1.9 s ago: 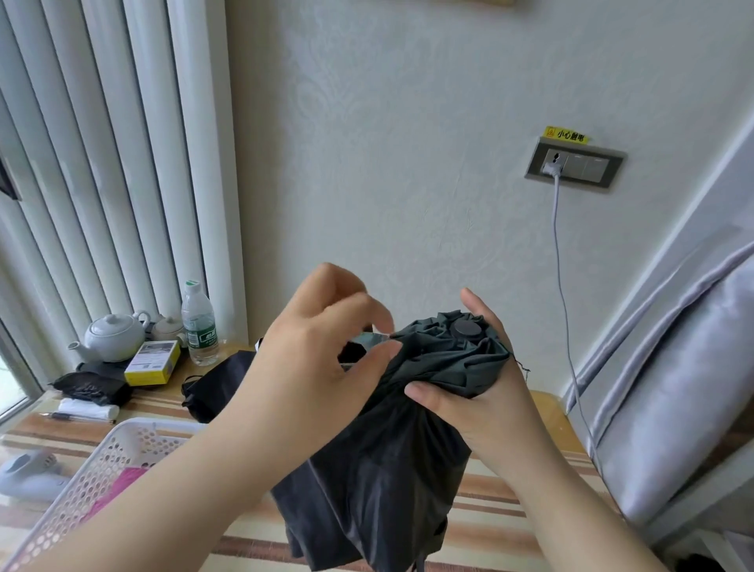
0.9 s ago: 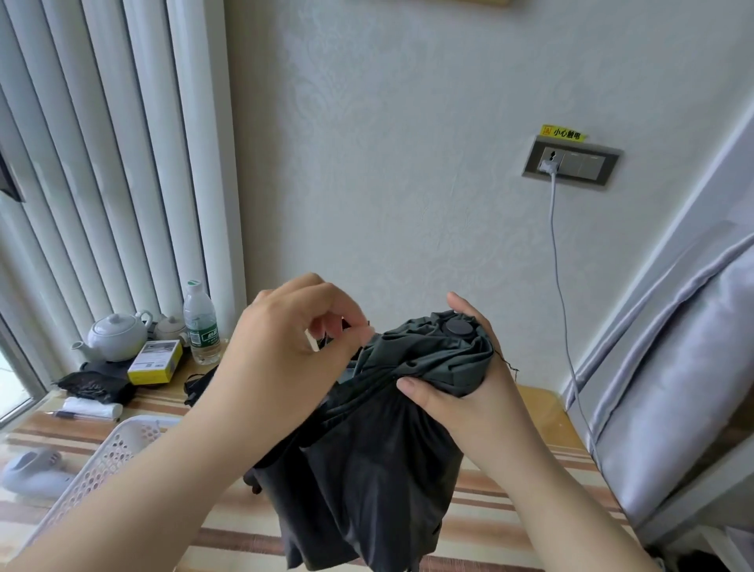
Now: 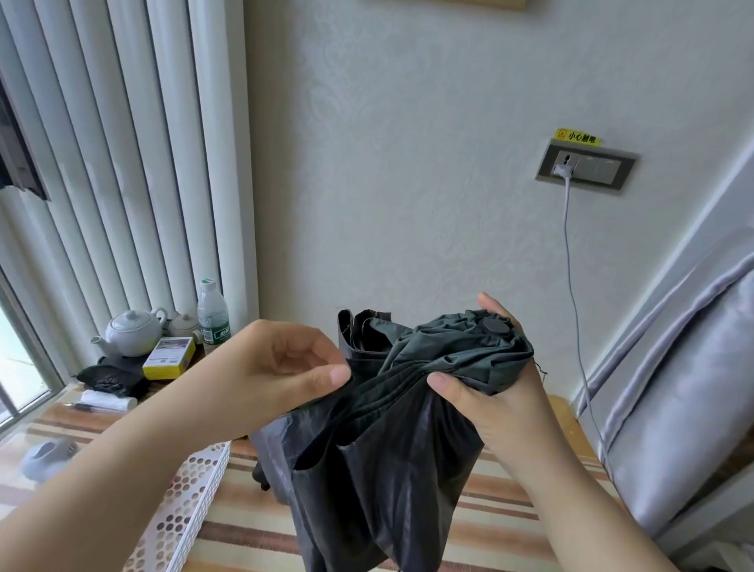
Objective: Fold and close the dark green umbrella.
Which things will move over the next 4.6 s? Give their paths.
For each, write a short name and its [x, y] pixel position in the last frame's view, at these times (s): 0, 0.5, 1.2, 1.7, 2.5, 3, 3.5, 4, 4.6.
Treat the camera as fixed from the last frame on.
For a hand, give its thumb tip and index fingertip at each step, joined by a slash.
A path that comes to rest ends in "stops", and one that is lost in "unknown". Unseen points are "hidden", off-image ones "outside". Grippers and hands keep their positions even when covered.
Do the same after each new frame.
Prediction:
dark green folding umbrella: [395, 425] [388, 436] [399, 451] [377, 450] [376, 451] [382, 445] [381, 450] [392, 430] [398, 426]
left hand: [360, 372]/[358, 374] [391, 362]/[403, 356] [387, 401]/[403, 408] [378, 378]/[386, 381] [376, 389]/[358, 399] [369, 381]/[390, 390] [400, 369]/[425, 383] [407, 356]/[395, 368] [382, 355]/[382, 354]
right hand: [429, 388]/[475, 299] [411, 397]/[457, 305] [398, 406]/[448, 315] [399, 420]/[426, 322] [395, 422]/[423, 324] [397, 420]/[425, 321] [372, 429]/[419, 314] [399, 388]/[431, 309] [439, 404]/[458, 315]

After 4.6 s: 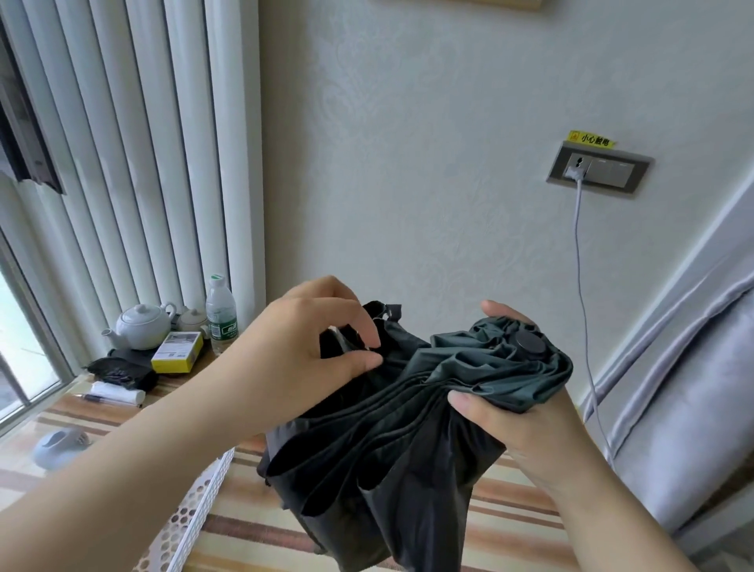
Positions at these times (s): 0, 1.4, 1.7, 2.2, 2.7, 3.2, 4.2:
dark green folding umbrella: [406, 425] [404, 428] [396, 431] [403, 427] [394, 430] [382, 443] [392, 436]
left hand: [391, 353]/[391, 353] [373, 351]/[387, 316] [339, 386]/[353, 373] [297, 358]/[299, 365] [317, 361]/[328, 360] [403, 362]/[428, 379] [415, 365]/[401, 379]
right hand: [447, 404]/[469, 315] [434, 402]/[471, 316] [423, 411]/[466, 317] [440, 407]/[476, 311] [434, 402]/[467, 311] [392, 425]/[431, 317] [404, 391]/[405, 340]

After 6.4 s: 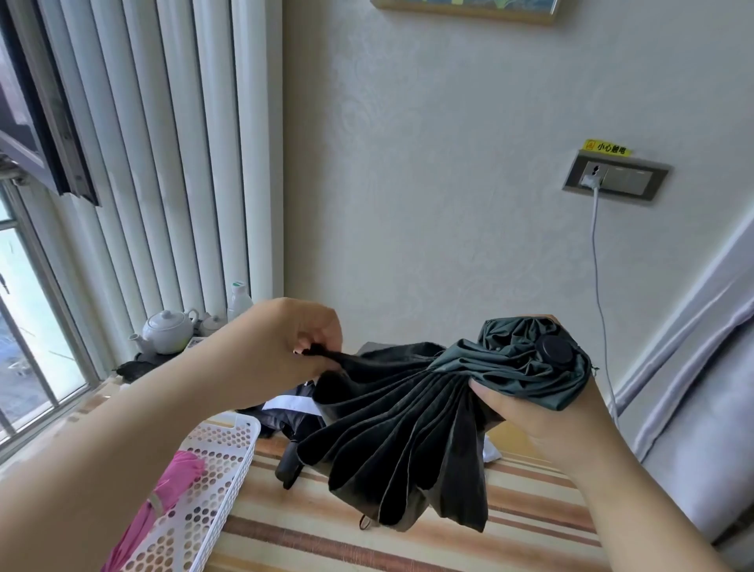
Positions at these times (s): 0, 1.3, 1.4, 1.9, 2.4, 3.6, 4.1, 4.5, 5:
dark green folding umbrella: [434, 407] [421, 445] [425, 443] [436, 431] [446, 429] [459, 439] [467, 439] [460, 432] [458, 436]
left hand: [335, 363]/[344, 358] [455, 357]/[468, 365] [453, 360]/[458, 368] [423, 397]/[426, 390] [433, 378]/[428, 385] [447, 391]/[442, 398] [476, 384]/[462, 361] [426, 345]/[426, 349] [452, 338]/[467, 316]
right hand: [474, 387]/[480, 343] [439, 409]/[445, 355] [429, 409]/[439, 360] [464, 416]/[460, 373] [443, 374]/[468, 316] [481, 381]/[449, 331] [475, 376]/[453, 329] [480, 370]/[466, 343] [476, 359]/[456, 330]

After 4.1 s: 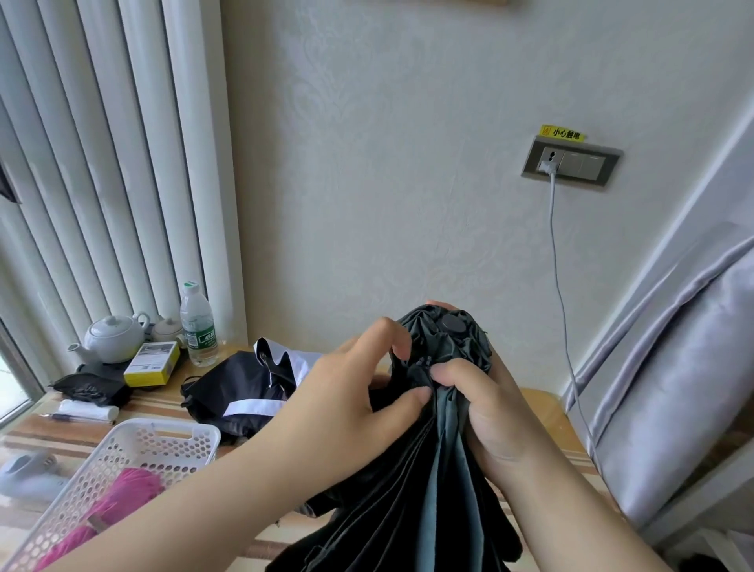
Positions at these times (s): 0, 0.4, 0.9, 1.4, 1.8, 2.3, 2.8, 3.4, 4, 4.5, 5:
dark green folding umbrella: [422, 446] [416, 438] [413, 443] [400, 442] [405, 445] [400, 447] [389, 449] [389, 443] [392, 430] [383, 434] [377, 435]
left hand: [430, 386]/[414, 363] [379, 346]/[378, 352] [405, 338]/[419, 313] [376, 329]/[398, 320] [441, 358]/[399, 357] [411, 377]/[373, 378] [403, 358]/[387, 350] [395, 344]/[383, 339] [347, 333]/[346, 319] [312, 408]/[299, 379] [289, 410]/[284, 414]
right hand: [430, 377]/[406, 327] [436, 369]/[421, 341] [431, 359]/[411, 328] [426, 354]/[408, 329] [427, 344]/[408, 326] [424, 350]/[406, 322] [403, 363]/[397, 331] [414, 357]/[414, 327] [434, 350]/[433, 320] [439, 354]/[434, 324] [428, 345]/[424, 318]

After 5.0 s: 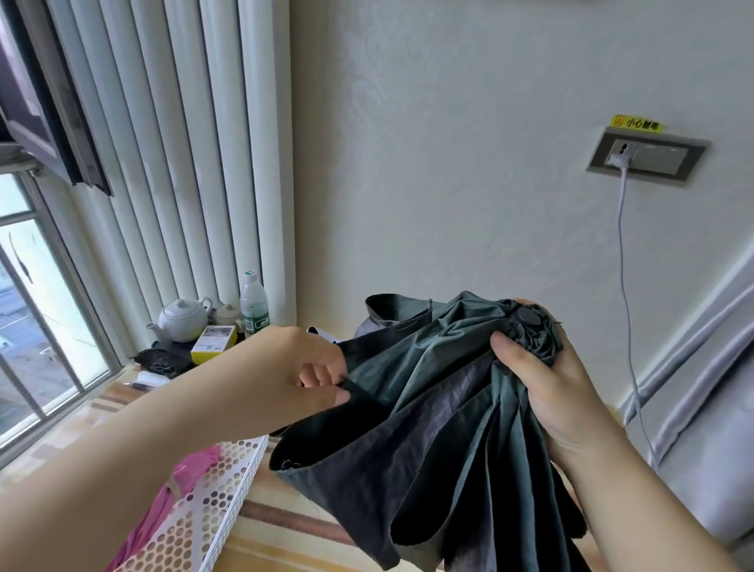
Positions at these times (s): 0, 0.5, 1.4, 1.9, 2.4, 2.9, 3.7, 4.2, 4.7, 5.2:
dark green folding umbrella: [438, 422] [447, 423] [460, 414] [460, 421] [459, 424] [455, 428] [456, 445] [454, 446] [459, 450] [468, 441]
left hand: [355, 392]/[350, 394] [426, 335]/[445, 344] [402, 323]/[422, 320] [429, 330]/[438, 331] [470, 363]/[443, 346] [435, 320]/[418, 349] [443, 361]/[473, 354] [459, 367]/[459, 377] [450, 353]/[473, 359] [425, 326]/[432, 318]
right hand: [492, 339]/[486, 313] [466, 354]/[466, 325] [471, 348]/[492, 332] [475, 354]/[490, 337] [472, 360]/[486, 339] [481, 359]/[480, 336] [460, 370]/[475, 353] [462, 375]/[475, 354] [448, 380]/[460, 343] [463, 382]/[484, 363]

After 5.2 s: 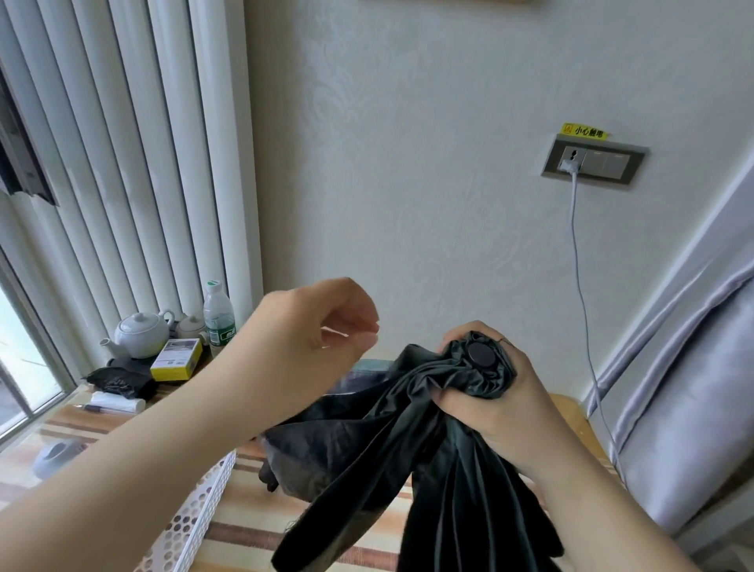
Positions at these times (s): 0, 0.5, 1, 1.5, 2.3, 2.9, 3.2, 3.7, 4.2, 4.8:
dark green folding umbrella: [424, 448] [447, 463] [445, 414] [415, 387] [428, 427] [408, 437] [405, 436] [400, 429] [382, 428] [409, 417]
left hand: [379, 334]/[384, 326] [420, 405]/[432, 425] [285, 357]/[290, 341] [460, 532]/[479, 511] [426, 416]/[429, 387] [406, 420]/[410, 405] [397, 437]/[416, 418] [384, 439]/[401, 421] [375, 426]/[364, 335] [392, 421]/[354, 452]
right hand: [419, 388]/[438, 369] [431, 388]/[440, 368] [478, 328]/[482, 323] [464, 335]/[478, 331] [447, 310]/[441, 330] [414, 404]/[420, 394] [383, 415]/[392, 403] [377, 421]/[389, 408] [390, 417]/[392, 409] [423, 391]/[425, 394]

